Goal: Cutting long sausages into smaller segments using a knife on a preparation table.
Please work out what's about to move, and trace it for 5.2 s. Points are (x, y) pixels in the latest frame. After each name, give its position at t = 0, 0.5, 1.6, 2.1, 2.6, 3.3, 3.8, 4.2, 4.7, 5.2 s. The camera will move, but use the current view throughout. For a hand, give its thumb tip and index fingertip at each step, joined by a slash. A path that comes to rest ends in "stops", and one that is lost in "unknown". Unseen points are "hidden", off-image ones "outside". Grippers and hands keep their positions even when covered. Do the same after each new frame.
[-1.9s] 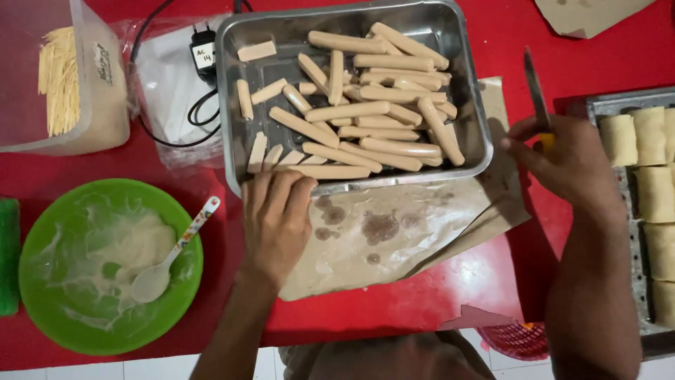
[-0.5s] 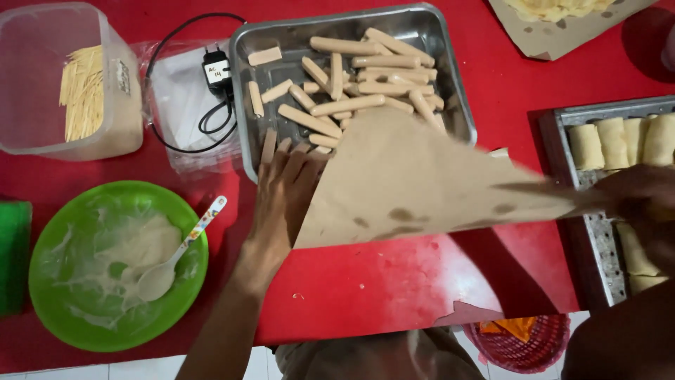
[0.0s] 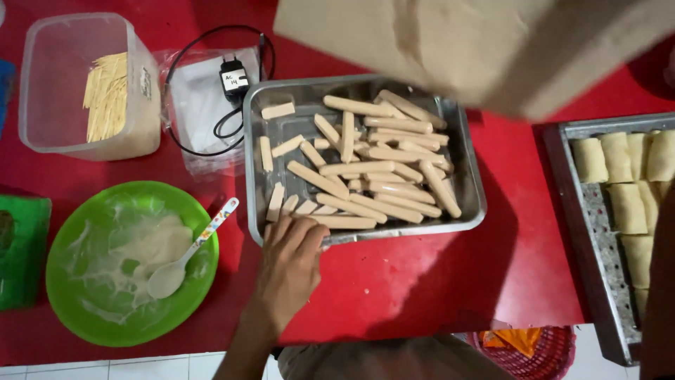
yellow-handled knife: hidden (510, 9) (448, 75) (456, 93) (462, 96) (470, 73) (471, 75) (471, 74) (468, 76) (463, 116)
grease-stained brown paper sheet: (409, 129) outside (390, 50) stops
steel tray of sausages: (362, 158) (363, 191) (361, 193) (362, 188) (369, 192) (388, 177) (386, 176) (386, 175) (386, 175) (392, 174)
bunch of pale sausages: (374, 171) (374, 171) (374, 171) (374, 171) (374, 171) (416, 164) (414, 163) (416, 163) (420, 159) (432, 139)
left hand: (307, 245)/(325, 234) (301, 279)/(323, 269) (305, 285)/(325, 271) (309, 280)/(328, 271) (323, 245)/(314, 219) (380, 208)/(380, 177) (394, 249)/(391, 179) (364, 244)/(384, 190) (376, 194)/(397, 177) (385, 147)/(398, 150)

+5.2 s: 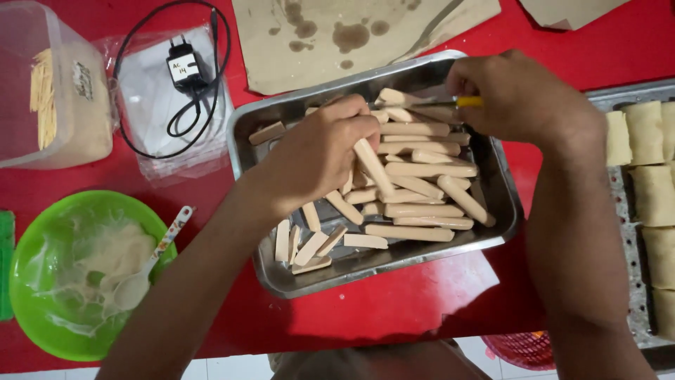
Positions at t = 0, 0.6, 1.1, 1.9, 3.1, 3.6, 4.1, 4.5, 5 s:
yellow-handled knife: (456, 101) (441, 115) (441, 115) (441, 115) (436, 113) (447, 108) (468, 57) (476, 40) (467, 32)
steel tray of sausages: (374, 174) (374, 174) (374, 174) (374, 174) (374, 174) (374, 174) (374, 174) (372, 178) (369, 152)
long pale sausage: (338, 122) (338, 122) (338, 122) (338, 122) (338, 122) (325, 121) (314, 120) (316, 139) (337, 175)
bunch of pale sausages: (385, 164) (375, 167) (357, 174) (364, 167) (376, 170) (383, 169) (388, 156) stops
left hand: (357, 148)/(371, 153) (343, 214)/(343, 134) (337, 195)/(336, 136) (332, 146)/(343, 142) (342, 181)/(317, 157) (339, 160)/(363, 129) (303, 157)/(329, 119) (294, 148)/(299, 142) (324, 189)/(317, 174)
right hand: (476, 110)/(460, 104) (421, 210)/(367, 130) (360, 206)/(336, 162) (392, 153)/(378, 136) (457, 127)/(447, 120) (471, 112)/(451, 113) (487, 81)/(489, 76) (463, 74)/(483, 64) (457, 55)/(472, 61)

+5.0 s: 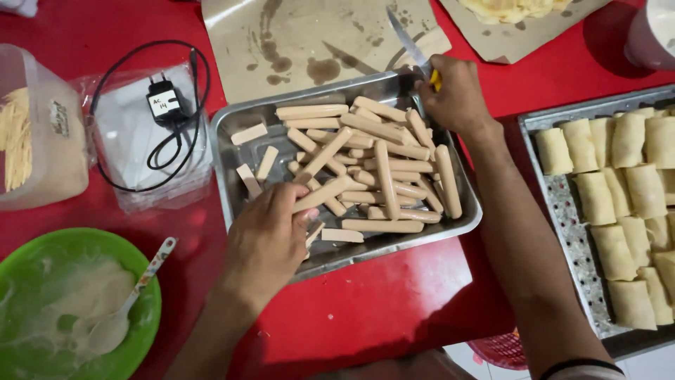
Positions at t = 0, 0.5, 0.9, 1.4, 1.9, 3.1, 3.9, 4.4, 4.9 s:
yellow-handled knife: (425, 65) (490, 23) (337, 103) (303, 126) (437, 115) (291, 110) (289, 113) (293, 118) (295, 122)
long pale sausage: (319, 196) (332, 129) (292, 88) (273, 84) (309, 82) (287, 77) (287, 81) (291, 87) (289, 88)
left hand: (307, 211)/(299, 196) (329, 142)/(325, 121) (281, 101)/(282, 73) (260, 100)/(261, 74) (304, 110)/(306, 104) (275, 96)/(277, 65) (272, 100)/(279, 72) stops
right hand: (418, 85)/(431, 90) (454, 45)/(457, 73) (374, 124)/(337, 144) (314, 119)/(284, 87) (418, 125)/(375, 101) (301, 124)/(283, 108) (298, 128)/(284, 74) (301, 132)/(285, 77) (303, 135)/(288, 76)

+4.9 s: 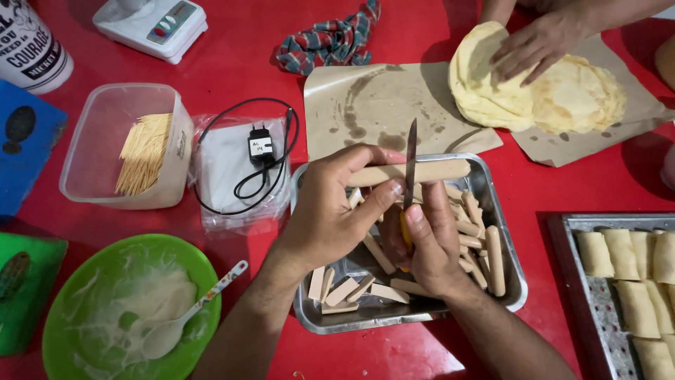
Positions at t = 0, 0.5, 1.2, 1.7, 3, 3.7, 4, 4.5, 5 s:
right hand: (411, 209)/(398, 159) (410, 210)/(402, 156) (408, 207)/(397, 157) (409, 209)/(393, 164) (414, 207)/(398, 162) (416, 199)/(395, 164) (410, 202)/(393, 176) stops

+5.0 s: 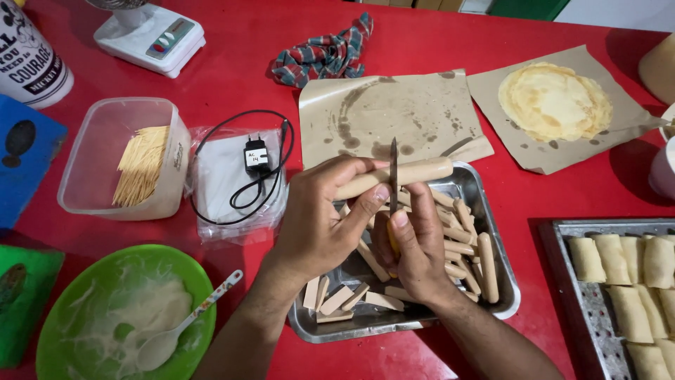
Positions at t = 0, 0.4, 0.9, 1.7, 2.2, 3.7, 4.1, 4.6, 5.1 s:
yellow-handled knife: (393, 206) (395, 201) (420, 216) (491, 221) (479, 227) (379, 271) stops
long pale sausage: (392, 177) (394, 181) (377, 171) (376, 205) (370, 200) (308, 180) (304, 184) (305, 188) (312, 188)
left hand: (388, 190)/(389, 169) (388, 192)/(389, 175) (376, 187)/(378, 163) (367, 212)/(375, 196) (365, 208)/(376, 173) (283, 154)/(313, 157) (275, 162)/(307, 163) (273, 170)/(310, 169) (275, 165)/(316, 167)
right hand: (397, 214)/(385, 179) (396, 210)/(389, 166) (416, 230)/(397, 200) (422, 242)/(434, 224) (409, 244)/(414, 230) (354, 257)/(346, 211) (355, 256)/(344, 213) (359, 254)/(344, 219) (362, 249)/(353, 216)

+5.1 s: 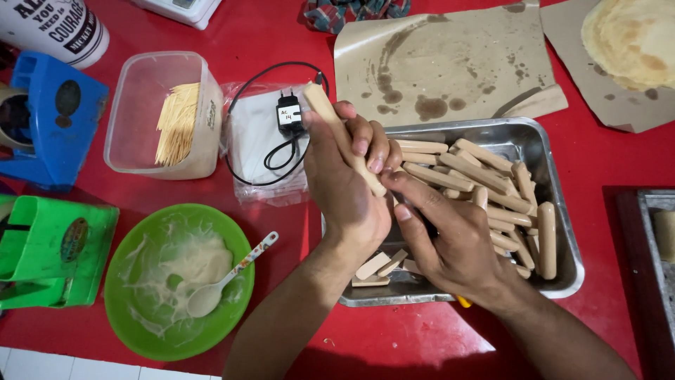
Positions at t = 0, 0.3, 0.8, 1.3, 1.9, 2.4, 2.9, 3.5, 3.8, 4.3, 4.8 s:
yellow-handled knife: (420, 232) (417, 232) (455, 207) (497, 224) (465, 212) (468, 210) (470, 200) (485, 194) (492, 205) (500, 184) hidden
long pale sausage: (346, 139) (346, 138) (385, 96) (377, 95) (375, 99) (386, 103) (398, 102) (405, 115) (403, 114) (407, 122) (340, 158)
left hand: (304, 112)/(351, 115) (305, 113)/(356, 115) (433, 139)/(438, 142) (401, 124)/(432, 141) (403, 129)/(433, 138) (415, 133)/(435, 146) (433, 132)/(440, 141) (430, 131)/(442, 126) (433, 134)/(440, 118) (433, 151)/(434, 112) (364, 185)/(361, 153)
right hand: (402, 209)/(393, 172) (406, 207)/(398, 172) (447, 184)/(443, 150) (489, 172)/(484, 126) (439, 192)/(453, 149) (438, 183)/(453, 153) (453, 167)/(444, 151) (462, 153)/(452, 159) (450, 164)/(446, 151) (470, 139)/(462, 147) (419, 181)/(418, 167)

